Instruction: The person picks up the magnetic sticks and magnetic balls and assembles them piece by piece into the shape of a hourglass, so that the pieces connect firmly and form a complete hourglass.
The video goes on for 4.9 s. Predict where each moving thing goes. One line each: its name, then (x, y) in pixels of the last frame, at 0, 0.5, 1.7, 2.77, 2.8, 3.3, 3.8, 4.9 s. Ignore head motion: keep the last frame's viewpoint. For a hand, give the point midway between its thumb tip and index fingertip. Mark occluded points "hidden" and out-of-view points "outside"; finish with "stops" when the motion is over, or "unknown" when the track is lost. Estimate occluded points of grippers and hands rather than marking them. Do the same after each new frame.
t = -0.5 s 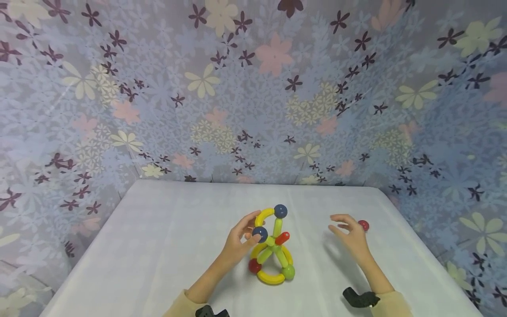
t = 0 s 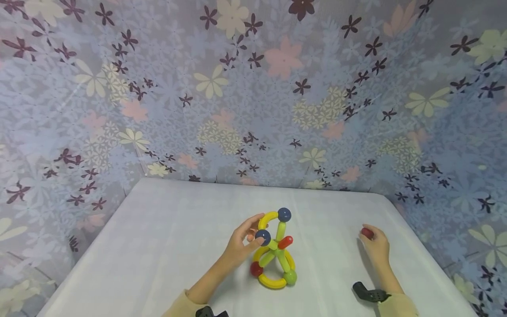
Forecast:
red magnetic ball: (367, 233) (359, 225) (295, 236) stops
pink curved magnetic stick: hidden hidden hidden hidden hidden hidden (268, 226) (301, 216)
right hand: (368, 229) (362, 221) (297, 233) (285, 218) (284, 219) (267, 221) (273, 223) (309, 218)

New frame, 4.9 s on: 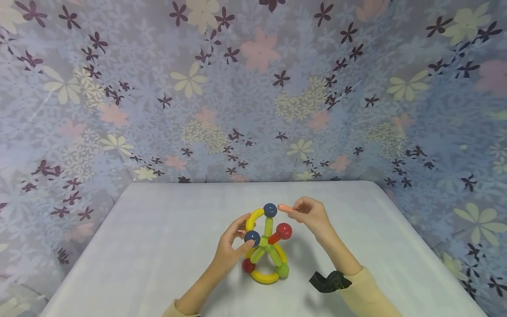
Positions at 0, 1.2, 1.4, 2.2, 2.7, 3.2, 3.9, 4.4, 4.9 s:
right hand: (297, 211) (299, 215) (299, 213) (291, 212) (288, 207) (294, 226) (294, 218) stops

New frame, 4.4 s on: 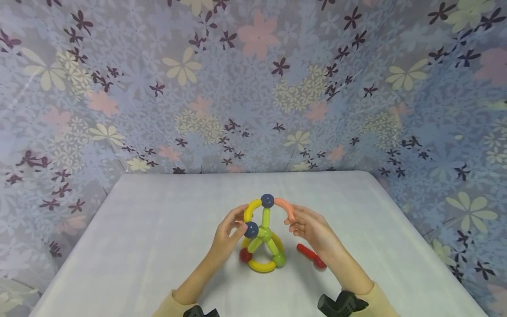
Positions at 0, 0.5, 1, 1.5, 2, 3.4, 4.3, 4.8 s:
left hand: (254, 214) (255, 214) (254, 214) (255, 206) (259, 207) (258, 207) (270, 186) (279, 183)

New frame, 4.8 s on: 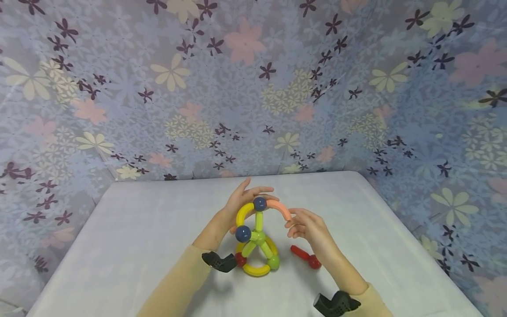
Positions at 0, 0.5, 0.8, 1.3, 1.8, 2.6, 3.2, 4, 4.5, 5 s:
red straight magnetic stick: (300, 253) (300, 253) (296, 242) (272, 239) (270, 236) (266, 233) stops
red magnetic ball: (314, 262) (315, 260) (310, 251) (289, 238) (284, 234) (277, 227) stops
left hand: (270, 185) (271, 187) (271, 189) (272, 192) (271, 192) (271, 191) (270, 193) (257, 210) (257, 215) (237, 208)
right hand: (296, 211) (312, 257) (309, 251) (291, 237) (287, 234) (278, 225) (283, 223) stops

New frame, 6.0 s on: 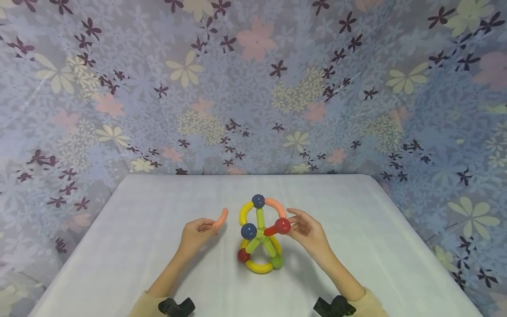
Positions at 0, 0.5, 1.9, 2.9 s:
pink curved magnetic stick: (221, 219) (223, 256) (271, 235) (264, 234)
left hand: (226, 224) (226, 248) (270, 231) (265, 231)
right hand: (292, 219) (287, 223) (283, 231) (282, 230)

